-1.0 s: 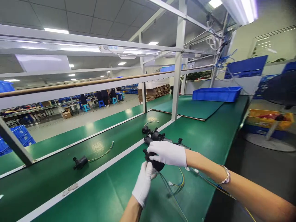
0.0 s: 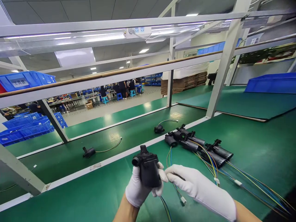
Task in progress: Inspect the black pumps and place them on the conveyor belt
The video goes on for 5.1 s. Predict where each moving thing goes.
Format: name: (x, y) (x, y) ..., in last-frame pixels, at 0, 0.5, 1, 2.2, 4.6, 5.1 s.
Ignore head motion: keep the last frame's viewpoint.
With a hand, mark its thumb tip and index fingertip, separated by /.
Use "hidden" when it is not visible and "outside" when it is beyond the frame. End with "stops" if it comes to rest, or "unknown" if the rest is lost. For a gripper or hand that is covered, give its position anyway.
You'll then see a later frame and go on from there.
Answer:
black pump with wires: (149, 169) (157, 179) (157, 179) (160, 183) (167, 100) (162, 115)
left hand: (132, 161)/(161, 167) (175, 194)/(148, 165) (169, 186)/(146, 166) (173, 192)/(147, 171) unknown
right hand: (165, 173)/(168, 182) (182, 180)/(173, 194) (181, 176)/(173, 190) (180, 174)/(179, 191) (167, 105)/(169, 104) (164, 123)/(165, 121)

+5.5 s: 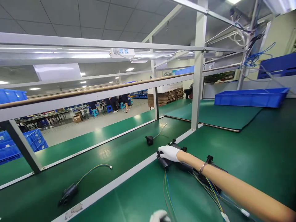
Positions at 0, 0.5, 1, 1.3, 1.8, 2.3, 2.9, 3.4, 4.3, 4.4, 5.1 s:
black pump with wires: (163, 161) (149, 200) outside outside outside outside outside outside outside outside outside
right hand: (159, 156)/(161, 154) (140, 181)/(137, 179) (165, 208)/(157, 203) outside outside outside outside outside outside outside (165, 220)/outside

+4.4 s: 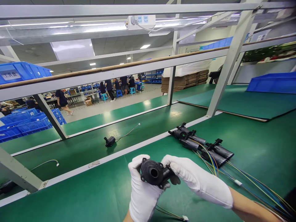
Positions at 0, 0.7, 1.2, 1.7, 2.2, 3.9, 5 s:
black pump with wires: (154, 173) (152, 170) (151, 170) (151, 171) (165, 160) (138, 130) (138, 130)
black pump with wires: (179, 134) (179, 134) (179, 134) (179, 134) (179, 134) (180, 134) (140, 154)
left hand: (158, 180)/(144, 161) (158, 179)/(142, 160) (162, 179)/(142, 160) (165, 179)/(143, 161) (133, 158)/(133, 147) (142, 162)/(139, 158) unknown
right hand: (169, 163)/(168, 177) (167, 162)/(167, 175) (167, 161)/(167, 174) (158, 168)/(166, 174) (178, 153)/(173, 165) (178, 127)/(180, 126) (145, 158)/(143, 153)

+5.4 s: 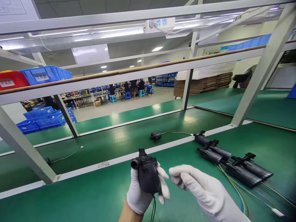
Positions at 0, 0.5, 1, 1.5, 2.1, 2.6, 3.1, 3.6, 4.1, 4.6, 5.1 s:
black pump with wires: (148, 173) (168, 182) (166, 175) (161, 174) (158, 173) (161, 175) (178, 173) (180, 171) (186, 173) (197, 108) (178, 120)
left hand: (132, 161)/(159, 166) (178, 193)/(151, 166) (168, 188)/(149, 164) (173, 189)/(149, 164) (177, 188)/(148, 163) (171, 187)/(144, 159) (134, 170)/(136, 171) (138, 173)/(140, 174) (129, 167)/(131, 168) (135, 172)/(129, 163) unknown
right hand: (178, 173)/(171, 176) (187, 184)/(179, 194) (184, 181)/(177, 192) (183, 177)/(177, 190) (168, 173)/(174, 187) (168, 173)/(174, 184) (184, 173)/(186, 177) (183, 166)/(188, 172) (194, 165)/(195, 176) (187, 112)/(188, 120) (168, 127)/(168, 125)

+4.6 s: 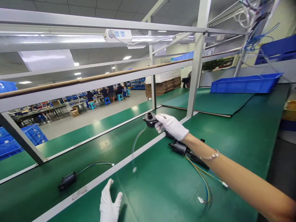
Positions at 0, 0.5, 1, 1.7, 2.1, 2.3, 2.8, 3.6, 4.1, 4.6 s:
black pump with wires: (151, 120) (145, 128) (87, 165) stops
black pump with wires: (179, 148) (179, 148) (179, 149) (137, 189) (139, 196) (140, 205) (137, 198) (135, 199) (134, 199) (136, 211)
right hand: (152, 116)/(154, 123) (142, 130)/(143, 128) (171, 143)/(173, 142) (139, 161)/(138, 165) (151, 183)/(160, 196) (162, 205)/(164, 213) (157, 200)/(161, 210) (153, 195)/(158, 206) (151, 192)/(157, 203) (144, 212)/(147, 206)

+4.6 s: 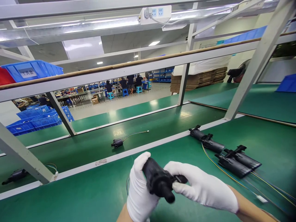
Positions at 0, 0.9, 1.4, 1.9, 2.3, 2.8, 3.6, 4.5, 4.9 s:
black pump with wires: (158, 179) (180, 100) (173, 119) (172, 123) stops
black pump with wires: (197, 133) (197, 133) (194, 131) (191, 128) (158, 140) (147, 164) (152, 172) (152, 169) (151, 169)
left hand: (160, 178)/(144, 156) (142, 173)/(137, 163) unknown
right hand: (165, 182)/(166, 182) (178, 103)/(180, 104) (172, 120)/(174, 119) (183, 124)/(186, 124) (150, 129)/(154, 131) (157, 139)/(155, 147) (176, 172)/(169, 185) (171, 168)/(171, 182) (168, 164)/(168, 179)

